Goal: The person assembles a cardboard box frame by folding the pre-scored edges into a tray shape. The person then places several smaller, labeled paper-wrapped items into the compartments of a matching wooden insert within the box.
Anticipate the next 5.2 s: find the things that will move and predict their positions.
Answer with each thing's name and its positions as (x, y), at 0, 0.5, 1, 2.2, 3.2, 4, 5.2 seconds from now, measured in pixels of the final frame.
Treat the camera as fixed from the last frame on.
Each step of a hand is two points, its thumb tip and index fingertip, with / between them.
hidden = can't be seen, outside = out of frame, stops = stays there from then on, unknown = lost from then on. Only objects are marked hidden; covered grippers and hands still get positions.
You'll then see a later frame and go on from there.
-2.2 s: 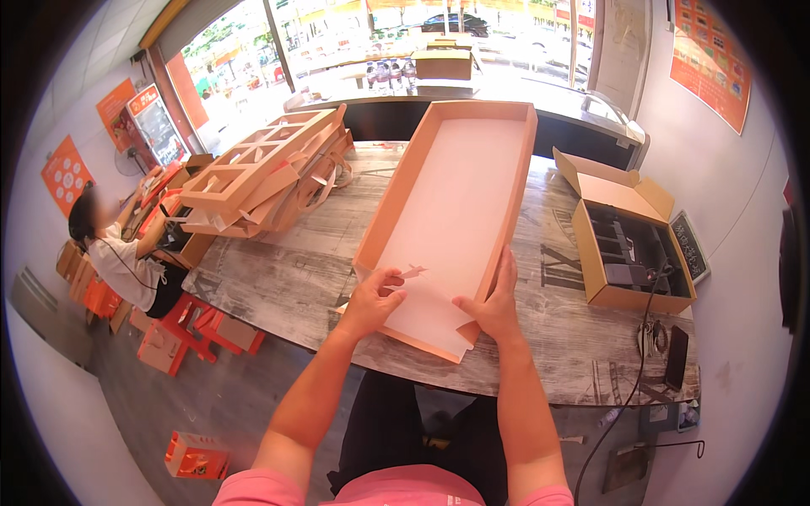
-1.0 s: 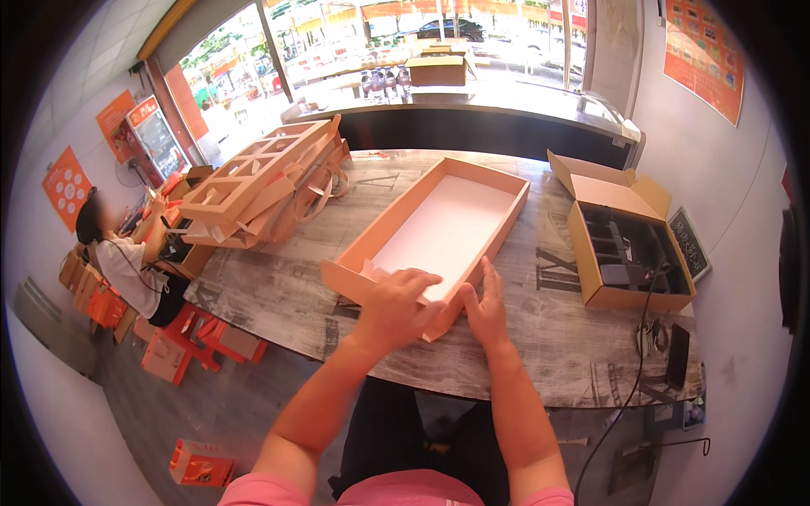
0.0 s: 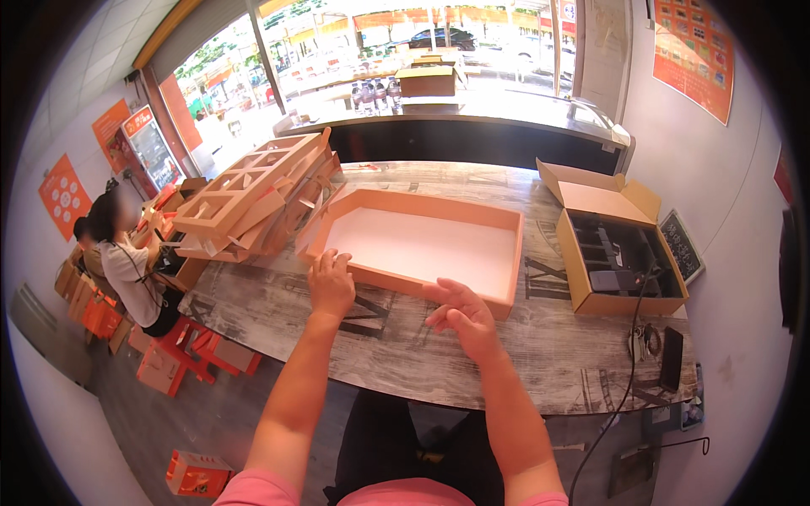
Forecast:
brown cardboard tray with white interior: (415, 248) (414, 244) (410, 243) (417, 214) (424, 214) (427, 259) (425, 260)
left hand: (352, 273)/(352, 257) (452, 329)/(450, 317) (367, 286)/(356, 281) (422, 335)/(406, 328) (413, 314)/(391, 302) (381, 351)/(369, 311) (359, 312)/(356, 297)
right hand: (448, 314)/(440, 284) (506, 324)/(434, 293) (521, 310)/(454, 276) (461, 292)/(483, 265) (468, 290)/(487, 263) (470, 286)/(489, 273) (437, 316)/(469, 273)

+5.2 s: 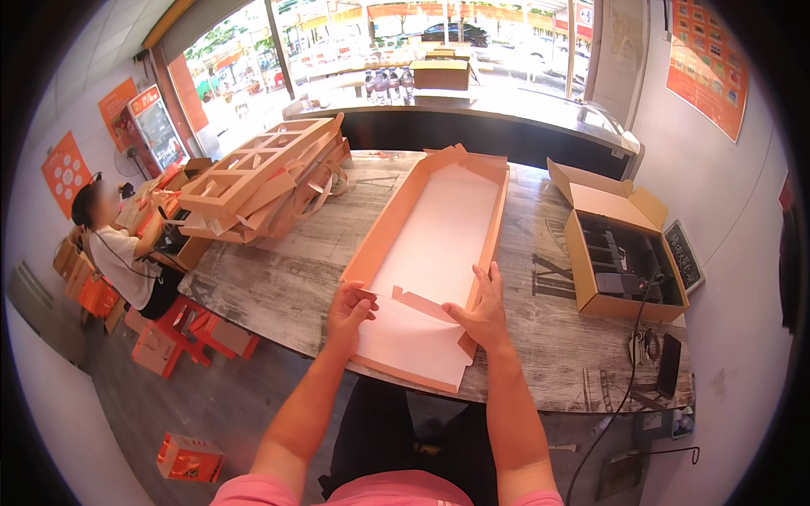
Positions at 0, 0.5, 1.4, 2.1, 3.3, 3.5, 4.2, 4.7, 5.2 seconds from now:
brown cardboard tray with white interior: (433, 250) (421, 254) (409, 255) (419, 240) (421, 244) (425, 244) (437, 283) (436, 317) (439, 336)
left hand: (364, 300)/(362, 284) (347, 294)/(355, 300) (333, 319)/(339, 297) (350, 305)/(345, 276) (317, 291)/(326, 268) (325, 292)/(329, 271) (370, 262)/(368, 249) (411, 173)/(402, 163) (396, 273)/(404, 240)
right hand: (442, 307)/(476, 266) (471, 293)/(484, 270) (487, 298)/(495, 276) (473, 317)/(499, 283) (545, 311)/(540, 286) (554, 314)/(548, 290) (549, 388)/(553, 354) (555, 441)/(558, 410) (554, 432)/(563, 410)

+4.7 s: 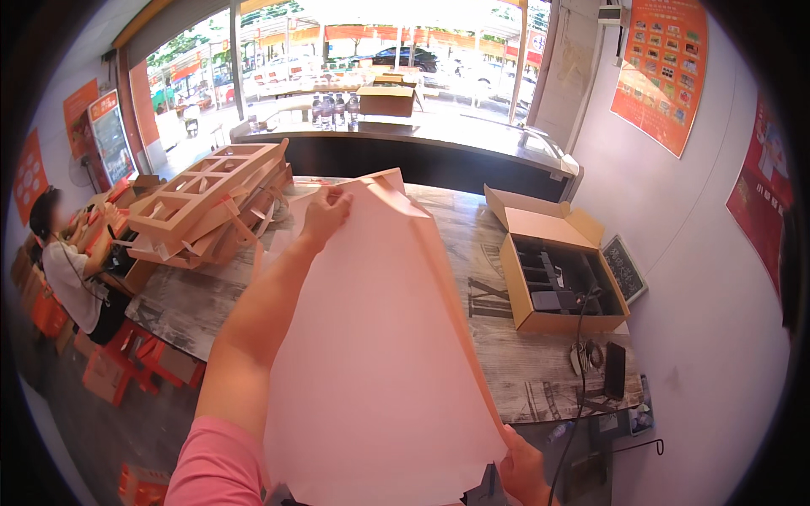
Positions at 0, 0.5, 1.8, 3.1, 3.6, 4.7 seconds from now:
brown cardboard tray with white interior: (377, 342) (381, 359) (370, 316) (372, 286) (363, 288) (368, 300)
left hand: (352, 201)/(344, 190) (337, 299)/(344, 267) (279, 277)/(275, 254) (289, 275)/(284, 257) (268, 283)/(269, 274) (242, 346)/(236, 316)
right hand: (507, 452)/(505, 423) (506, 444)/(512, 422) (514, 400)/(516, 377) (478, 356)/(491, 330) (483, 352)/(489, 333) (502, 368)/(505, 343)

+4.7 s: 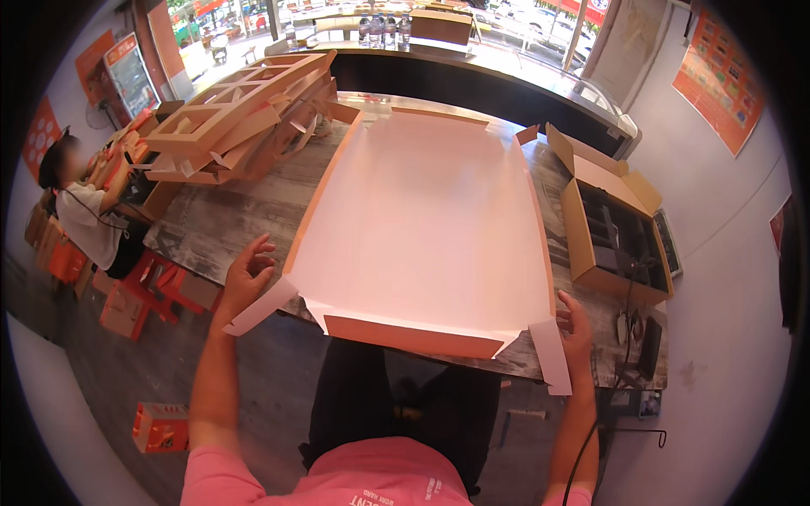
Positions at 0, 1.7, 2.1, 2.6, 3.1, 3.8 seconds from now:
brown cardboard tray with white interior: (421, 225) (429, 210) stops
left hand: (274, 270)/(269, 237) (316, 292)/(334, 274) (323, 299)/(330, 274) (320, 281)/(327, 271) (327, 266)/(328, 252) (359, 287)/(362, 268)
right hand: (553, 320)/(561, 294) (513, 330)/(508, 307) (519, 319)/(514, 313) (521, 306)/(515, 305) (519, 292)/(523, 298) (490, 300)/(500, 293)

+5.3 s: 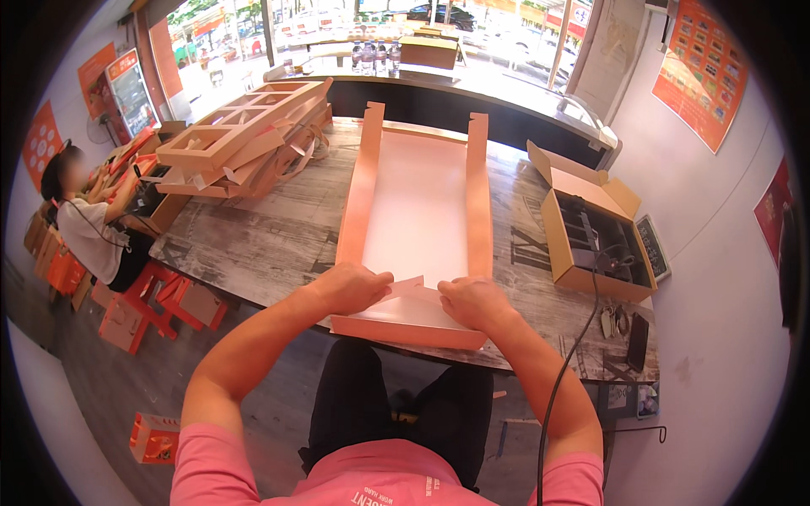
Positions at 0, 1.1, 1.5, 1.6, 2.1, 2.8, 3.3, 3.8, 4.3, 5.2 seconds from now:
left hand: (388, 292)/(379, 287) (355, 310)/(377, 286) (343, 320)/(379, 290) (340, 322)/(379, 286) (331, 330)/(382, 282) (351, 307)/(354, 301) (355, 300)/(354, 292) (359, 319)/(357, 298) (359, 313)/(357, 299) (362, 292)/(351, 297)
right hand: (449, 296)/(450, 296) (465, 302)/(450, 285) (478, 316)/(450, 300) (478, 319)/(452, 299) (486, 338)/(459, 297) (480, 322)/(476, 306) (479, 310)/(490, 285) (476, 323)/(479, 306) (480, 320)/(477, 309) (479, 299)/(480, 288)

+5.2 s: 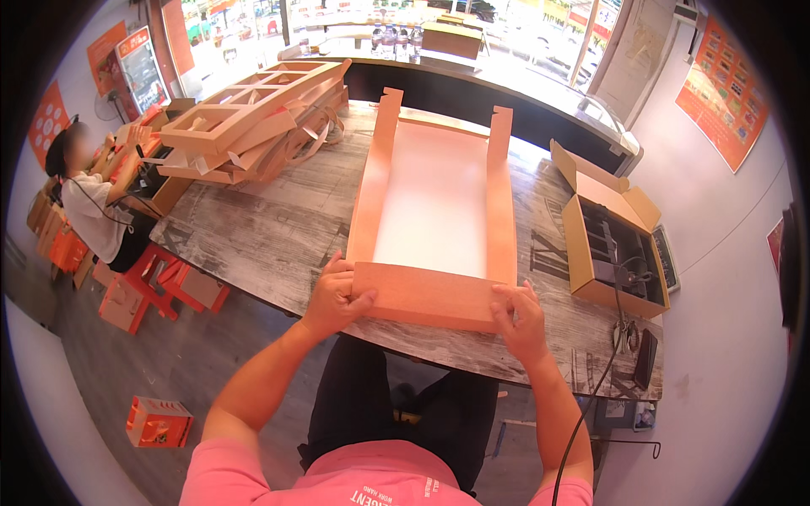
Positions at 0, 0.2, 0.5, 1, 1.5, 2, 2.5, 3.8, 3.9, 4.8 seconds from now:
brown cardboard tray with white interior: (434, 215) (435, 215) (435, 213) (435, 216) (433, 215) (436, 212) (437, 218) (412, 240) (412, 240) (431, 260)
left hand: (373, 292)/(361, 296) (371, 290)/(368, 284) (376, 292)/(378, 276) (404, 318)/(405, 293) (406, 317)/(381, 302) (400, 316)/(372, 297) (382, 315)/(362, 298) (330, 255)/(343, 256) (324, 247)/(338, 244) (385, 329)/(382, 303)
right hand: (495, 306)/(497, 295) (493, 310)/(494, 299) (466, 318)/(471, 293) (426, 320)/(432, 309) (453, 326)/(464, 320) (450, 330)/(456, 312) (456, 345)/(457, 308) (547, 338)/(553, 325) (533, 336)/(540, 314) (509, 364)/(506, 355)

